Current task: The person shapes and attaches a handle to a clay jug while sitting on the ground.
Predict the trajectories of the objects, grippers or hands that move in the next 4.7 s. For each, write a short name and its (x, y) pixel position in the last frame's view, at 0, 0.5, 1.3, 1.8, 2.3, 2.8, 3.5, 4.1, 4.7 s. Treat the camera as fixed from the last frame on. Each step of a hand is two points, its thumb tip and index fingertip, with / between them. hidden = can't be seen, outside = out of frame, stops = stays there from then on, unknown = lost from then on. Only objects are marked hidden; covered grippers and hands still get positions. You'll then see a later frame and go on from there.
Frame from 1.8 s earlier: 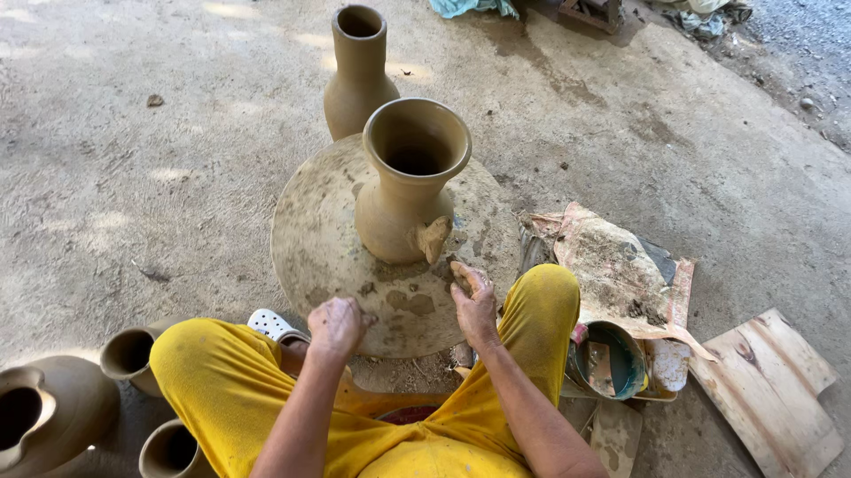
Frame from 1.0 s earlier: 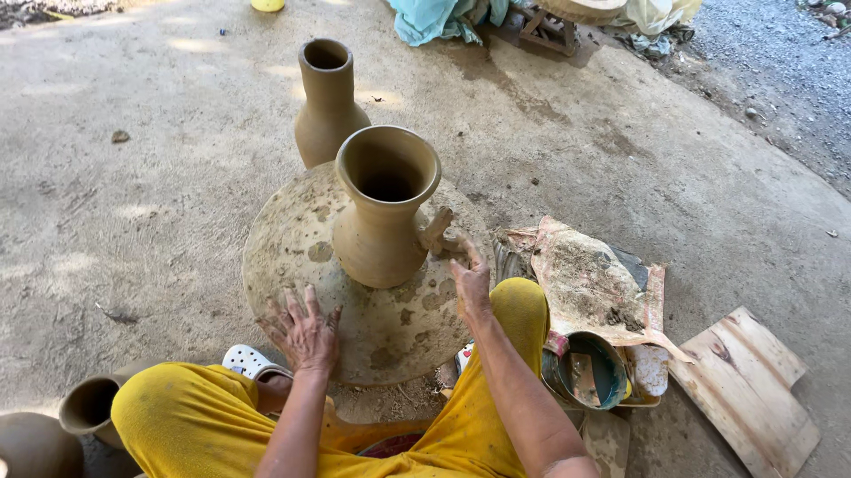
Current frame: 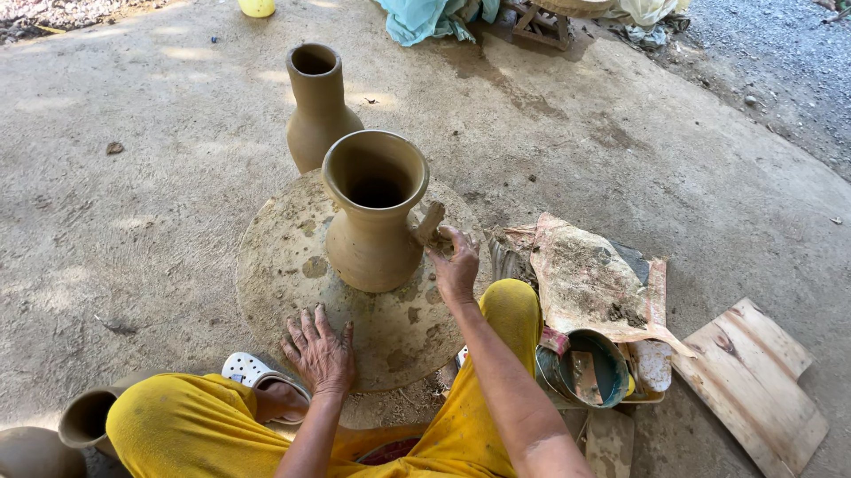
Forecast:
small lump of clay: (441, 243) (438, 243) (440, 243) (449, 239) (439, 245) (447, 244) (435, 268) (432, 264) (434, 259)
right hand: (427, 248)/(440, 229) (427, 244)/(441, 229) (430, 242)/(441, 230) (453, 241)/(452, 229) (419, 248)/(444, 224) (440, 254)/(447, 233) (434, 260)/(431, 247) (426, 262)/(427, 239) (441, 244)/(432, 239)

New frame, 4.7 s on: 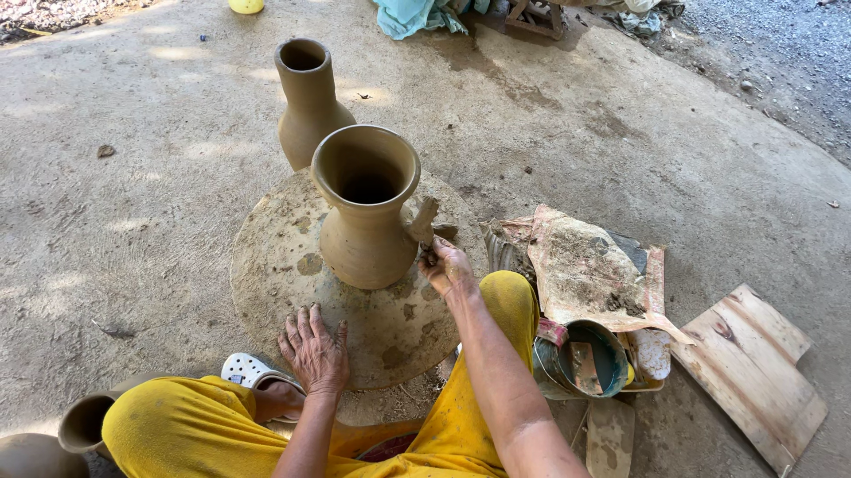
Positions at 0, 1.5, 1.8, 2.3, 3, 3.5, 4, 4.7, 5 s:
small lump of clay: (429, 256) hidden hidden hidden hidden hidden (446, 242) (434, 272) (419, 278)
left hand: (344, 323)/(313, 304) (343, 323)/(312, 304) (344, 322)/(313, 304) (343, 323)/(313, 305) (344, 324)/(312, 305) (344, 323)/(313, 306) (329, 316)/(297, 299) (391, 313)/(390, 300) (379, 311)/(369, 293)
right hand: (436, 241)/(427, 236) (423, 240)/(436, 225) (424, 241)/(437, 226) (420, 238)/(438, 222) (422, 239)/(441, 225) (422, 233)/(439, 223) (441, 253)/(437, 234) (431, 277)/(423, 266) (418, 289)/(409, 278)

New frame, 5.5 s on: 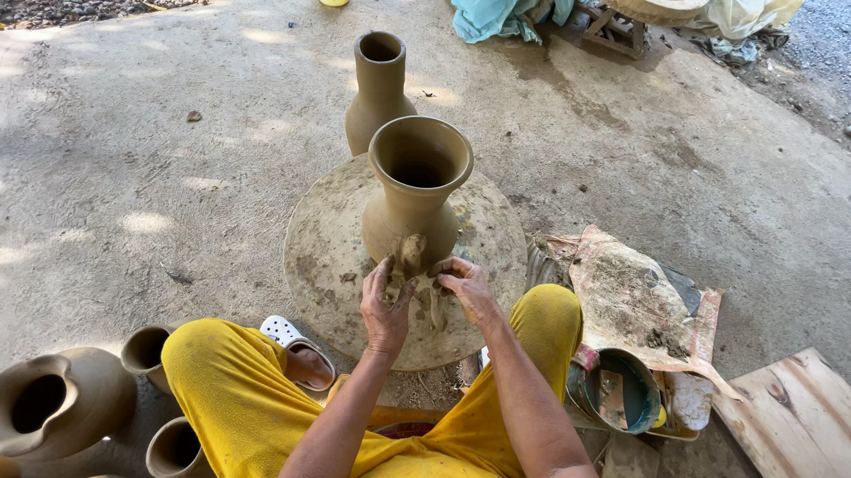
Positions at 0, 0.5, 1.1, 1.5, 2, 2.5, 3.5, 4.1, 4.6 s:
small lump of clay: (440, 276) (421, 271) (410, 272) (404, 271) (381, 277) (376, 278) (364, 280) (376, 265) (374, 273)
left hand: (411, 281)/(388, 257) (388, 259)/(370, 239) (366, 249)/(347, 228) (367, 253)/(346, 235) (354, 236)/(352, 221) (360, 237)/(356, 223) (359, 239)/(355, 224) (339, 239)/(344, 229) (349, 242)/(351, 238)
right hand: (438, 278)/(432, 270) (415, 279)/(409, 264) (402, 276)/(398, 261) (397, 282)/(398, 256) (373, 288)/(384, 244) (367, 289)/(380, 236) (353, 285)/(370, 242) (368, 275)/(370, 248) (365, 279)/(364, 251)

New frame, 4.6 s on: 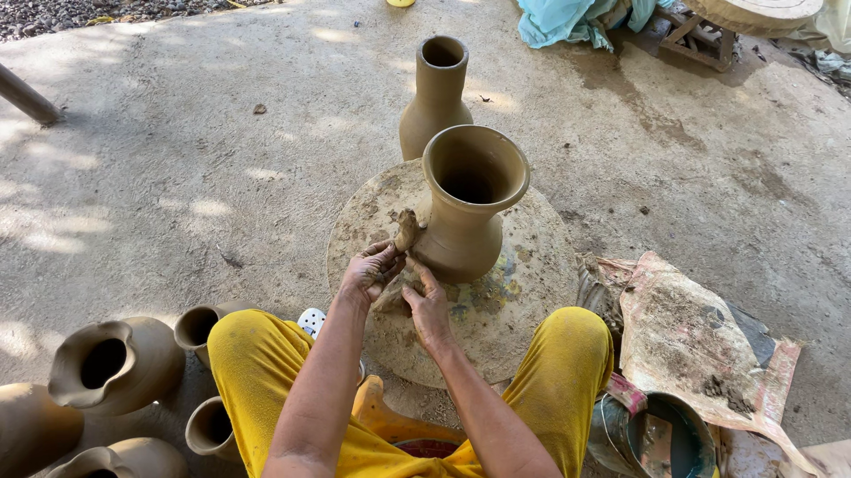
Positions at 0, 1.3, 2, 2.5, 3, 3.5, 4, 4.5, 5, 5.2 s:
small lump of clay: (412, 281) (405, 277) (409, 276) (417, 270) (420, 269) (415, 259) hidden hidden hidden hidden
left hand: (390, 246)/(393, 241) (387, 241)/(379, 220) (379, 222)/(384, 208) (416, 229)/(407, 199) (411, 216)/(405, 194) (402, 220)/(397, 203) (404, 215)/(400, 202) (404, 211)/(407, 196) (412, 212)/(389, 180) (411, 211)/(390, 174)
right hand: (403, 287)/(405, 258) (398, 283)/(404, 251) (398, 284)/(412, 248) (409, 282)/(413, 254) (415, 282)/(416, 256) (406, 258)/(415, 206) (410, 251)/(417, 203) (414, 246)/(416, 203) (432, 265)/(441, 221) (432, 273)/(443, 232)

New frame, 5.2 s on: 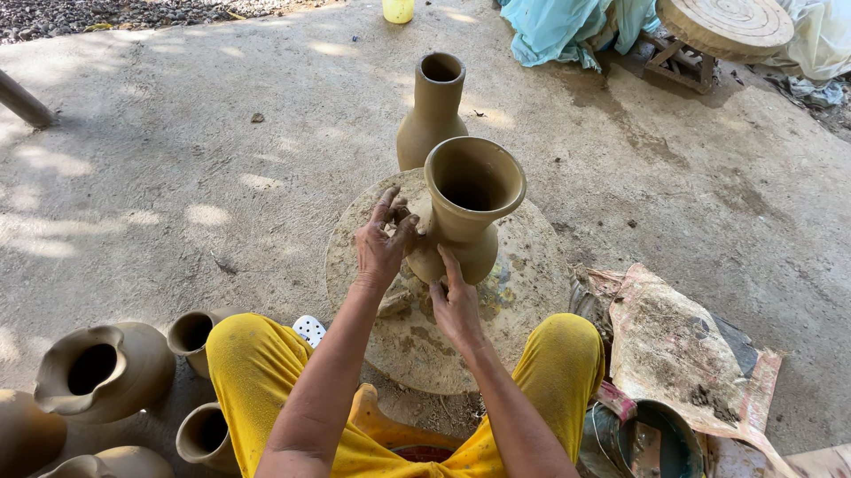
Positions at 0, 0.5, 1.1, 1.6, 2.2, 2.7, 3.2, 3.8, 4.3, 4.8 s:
small lump of clay: hidden hidden (418, 264) (419, 272) (453, 296) (481, 317) (536, 271) hidden hidden hidden
left hand: (413, 220)/(393, 185) (372, 227)/(348, 201) (360, 283)/(340, 251) (358, 295)/(347, 263) (374, 323)/(363, 280) (385, 334)/(372, 288) (399, 329)/(384, 280) (444, 353)/(451, 327) (409, 328)/(398, 311) (403, 304)/(398, 282)
right hand: (432, 281)/(444, 242) (420, 284)/(430, 248) (410, 270)/(428, 228) (408, 279)/(428, 231) (445, 319)/(449, 277) (475, 320)/(472, 302) (518, 267)/(519, 262) (454, 354)/(456, 320) (527, 269)/(540, 260) (495, 307)/(499, 280)

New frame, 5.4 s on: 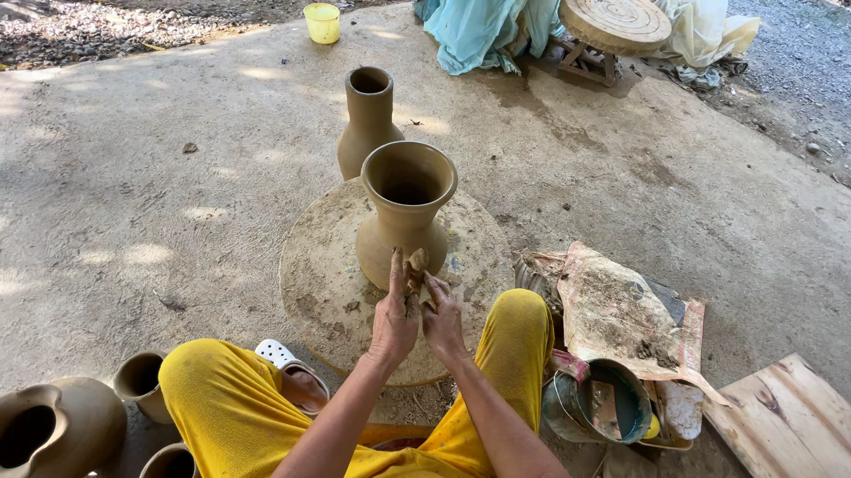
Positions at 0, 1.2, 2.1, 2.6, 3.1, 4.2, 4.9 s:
left hand: (410, 295)/(391, 252) (411, 296)/(388, 250) (369, 294)/(371, 268) (335, 314)/(338, 303) (354, 327)/(356, 322) (347, 346)/(332, 336) (342, 345)/(321, 323)
right hand: (426, 301)/(425, 273) (407, 265)/(419, 211) (466, 241)/(472, 206) (434, 291)/(447, 256) (445, 287)/(461, 253) (467, 264)/(482, 239) (451, 274)/(462, 246)

